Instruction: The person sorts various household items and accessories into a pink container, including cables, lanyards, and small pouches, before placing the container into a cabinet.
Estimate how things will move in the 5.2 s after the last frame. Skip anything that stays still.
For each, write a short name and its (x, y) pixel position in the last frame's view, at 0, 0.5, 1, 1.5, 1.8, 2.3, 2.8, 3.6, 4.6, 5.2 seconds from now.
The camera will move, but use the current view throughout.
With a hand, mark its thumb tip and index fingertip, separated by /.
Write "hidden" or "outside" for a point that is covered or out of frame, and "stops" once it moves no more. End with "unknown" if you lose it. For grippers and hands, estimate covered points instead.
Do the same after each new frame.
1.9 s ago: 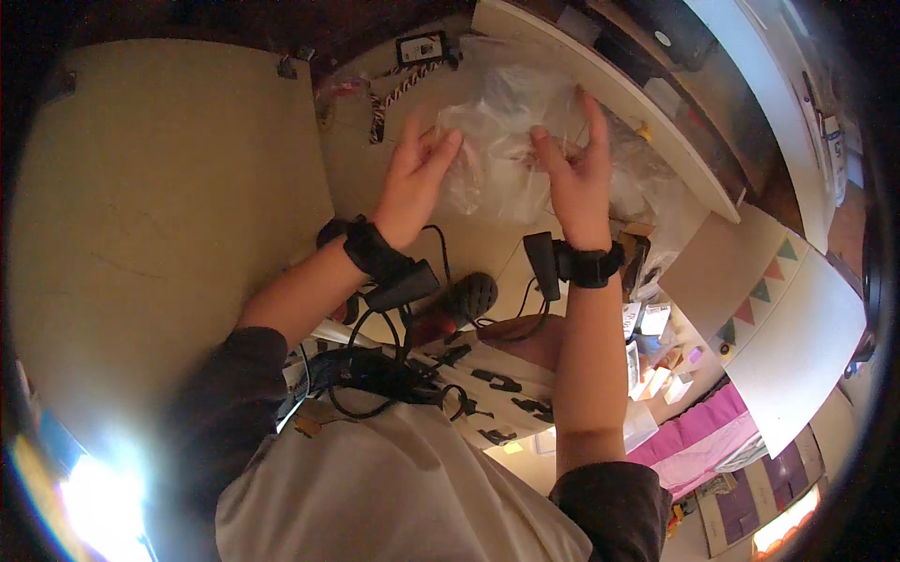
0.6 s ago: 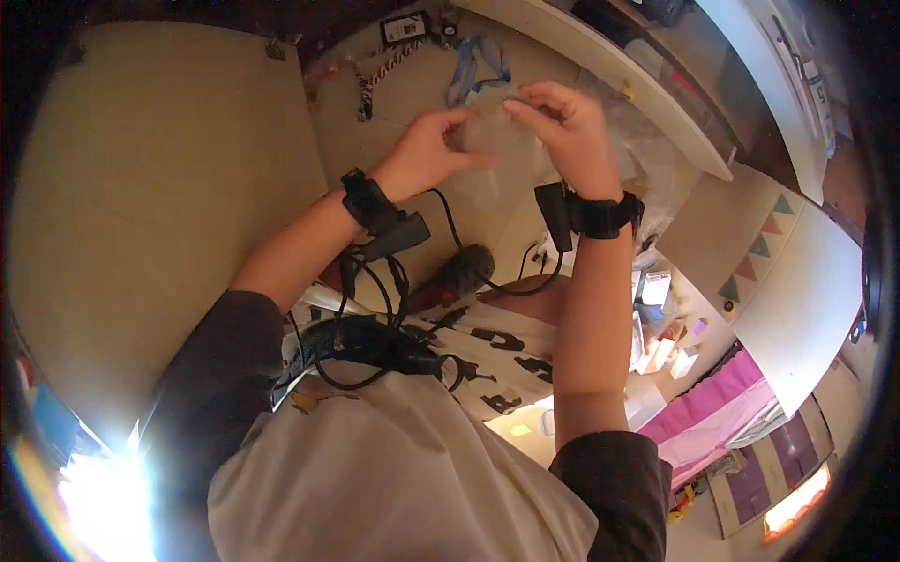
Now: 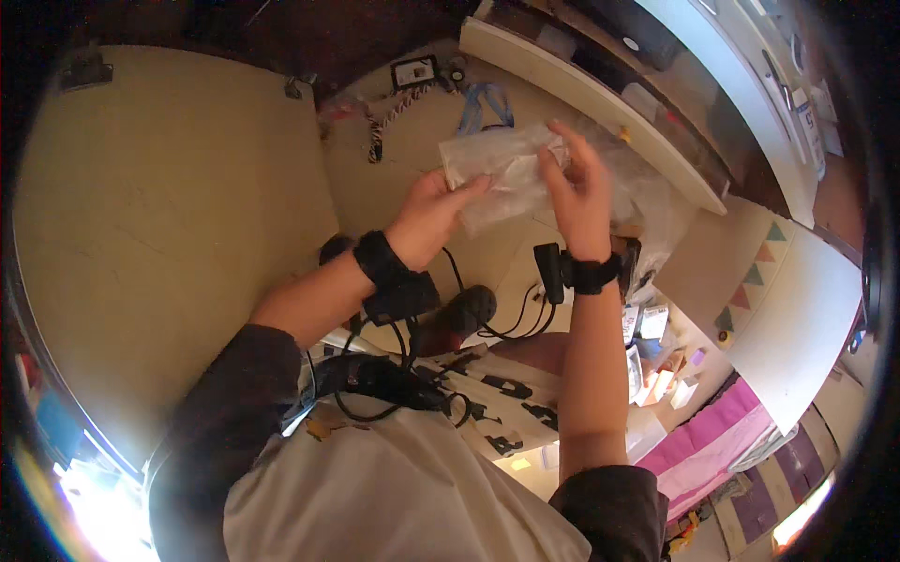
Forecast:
clear plastic bag: (503, 171) (472, 173) (468, 197) (457, 192) (467, 167) (460, 182) (467, 161) (527, 28) hidden hidden
left hand: (482, 182)/(484, 164) (456, 183)/(470, 172) (446, 160)/(427, 137) (443, 152)/(452, 155) (464, 169)/(473, 171) (450, 178)/(456, 166) (442, 160)/(445, 144) (453, 167)/(471, 166) (462, 175)/(483, 185) (477, 177)/(486, 202)
right hand: (539, 157)/(557, 123) (473, 181)/(498, 151) (486, 196)/(482, 171) (464, 188)/(470, 145) (465, 173)/(480, 126) (476, 165)/(466, 157) (461, 158)/(464, 159) (517, 37)/(549, 14) (494, 47)/(524, 28) (469, 141)/(481, 116)

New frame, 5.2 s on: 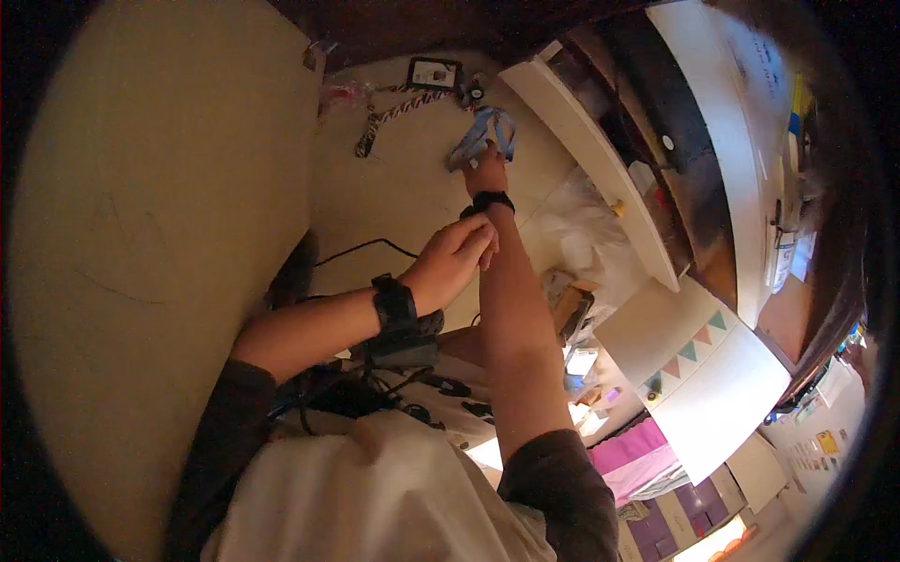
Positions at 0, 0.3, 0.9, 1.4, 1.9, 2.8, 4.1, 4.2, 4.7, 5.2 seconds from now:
blue lanyard with white clip: (484, 135) (471, 145) (502, 186) (502, 210) (506, 245) (547, 274) (574, 270) (582, 266) (591, 301) (593, 277)
left hand: (485, 222)/(486, 247) (467, 202)/(482, 238) (492, 206)/(488, 190) (487, 210)/(484, 209) (497, 243)/(495, 258) (525, 292)/(517, 289) (502, 301)/(514, 262) (509, 305)/(526, 264) (504, 335)/(507, 325) (493, 272)/(489, 278)
right hand: (460, 160)/(478, 137) (446, 183)/(454, 164) (521, 179)/(516, 161) (530, 227)/(528, 211) (506, 228)/(505, 195) (578, 215)/(566, 223) (704, 265)/(687, 246) (690, 264)/(682, 240) (673, 250)/(695, 226) (717, 274)/(704, 256)

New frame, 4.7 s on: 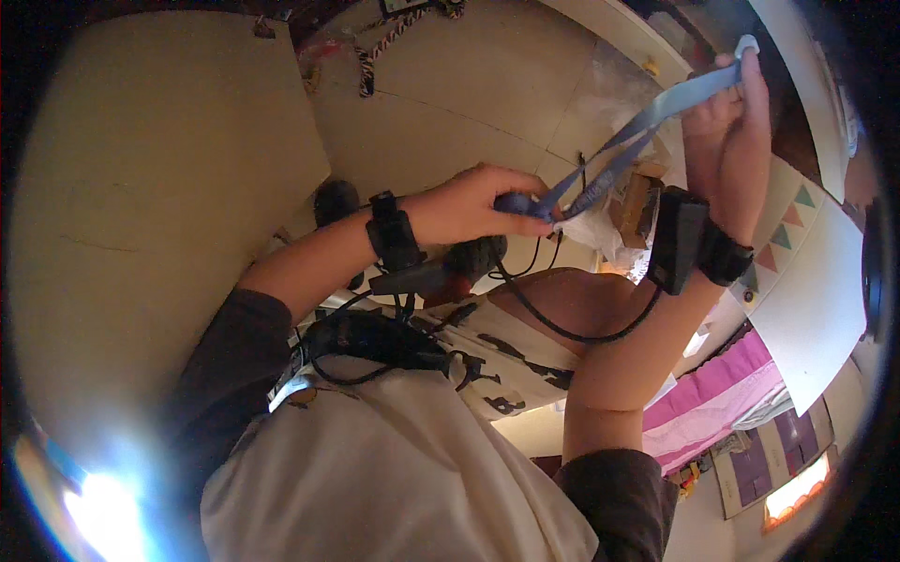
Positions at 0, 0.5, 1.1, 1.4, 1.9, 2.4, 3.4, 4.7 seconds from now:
blue lanyard with white clip: (619, 148) (620, 125) (603, 118) (625, 128) (621, 143) (578, 108) (476, 116) (551, 104)
left hand: (541, 226)/(547, 216) (513, 157)/(515, 168) (481, 139)/(476, 142) (458, 127)/(466, 124) (484, 139)/(477, 107) (515, 172)/(506, 162) (434, 46)/(465, 62) (440, 60)/(451, 64)
right hand: (708, 75)/(723, 44) (779, 113)/(757, 93) (760, 106)/(739, 103) (800, 154)/(779, 138) (790, 169)/(774, 148) (699, 74)/(666, 51) (495, 142)/(492, 108) (565, 133)/(544, 135)

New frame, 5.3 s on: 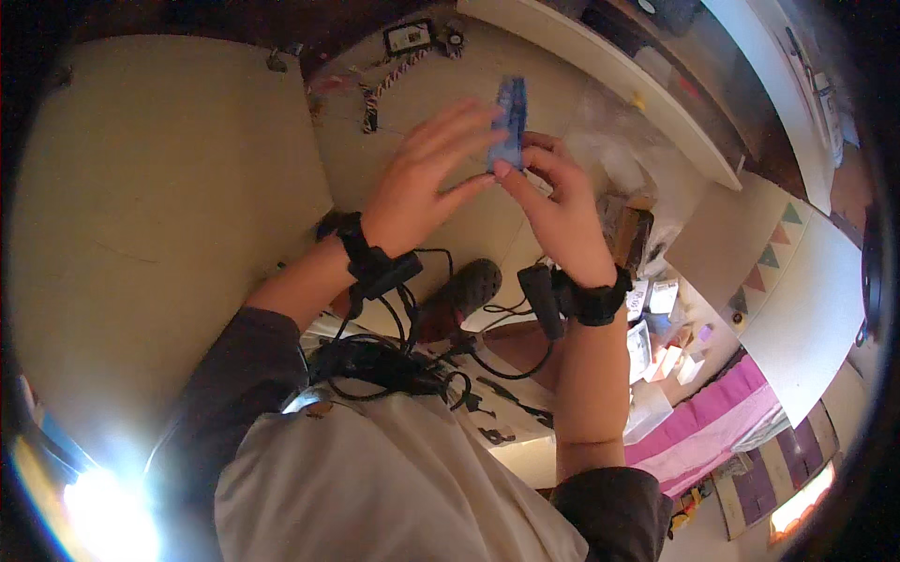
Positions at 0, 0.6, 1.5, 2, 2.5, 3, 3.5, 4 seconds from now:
blue lanyard with white clip: (509, 124) (474, 170) (438, 147) (424, 131) (368, 2) hidden hidden hidden
striped lanyard with badge holder: (390, 77) (390, 77) (390, 77) (390, 77) (390, 77) (390, 77) (426, 99) (451, 62)
left hand: (480, 169)/(486, 119) (476, 180)/(485, 145) (435, 137)/(446, 116) (404, 139)/(405, 117) (381, 127)/(379, 118) (392, 145)/(384, 138) (415, 156)/(411, 134) (455, 154)/(420, 107)
right hand: (503, 175)/(508, 166) (490, 181)/(476, 176) (444, 150)/(452, 133) (438, 137)/(430, 118) outside (401, 74)/(404, 54) (427, 136)/(427, 126) (479, 72)/(487, 58)

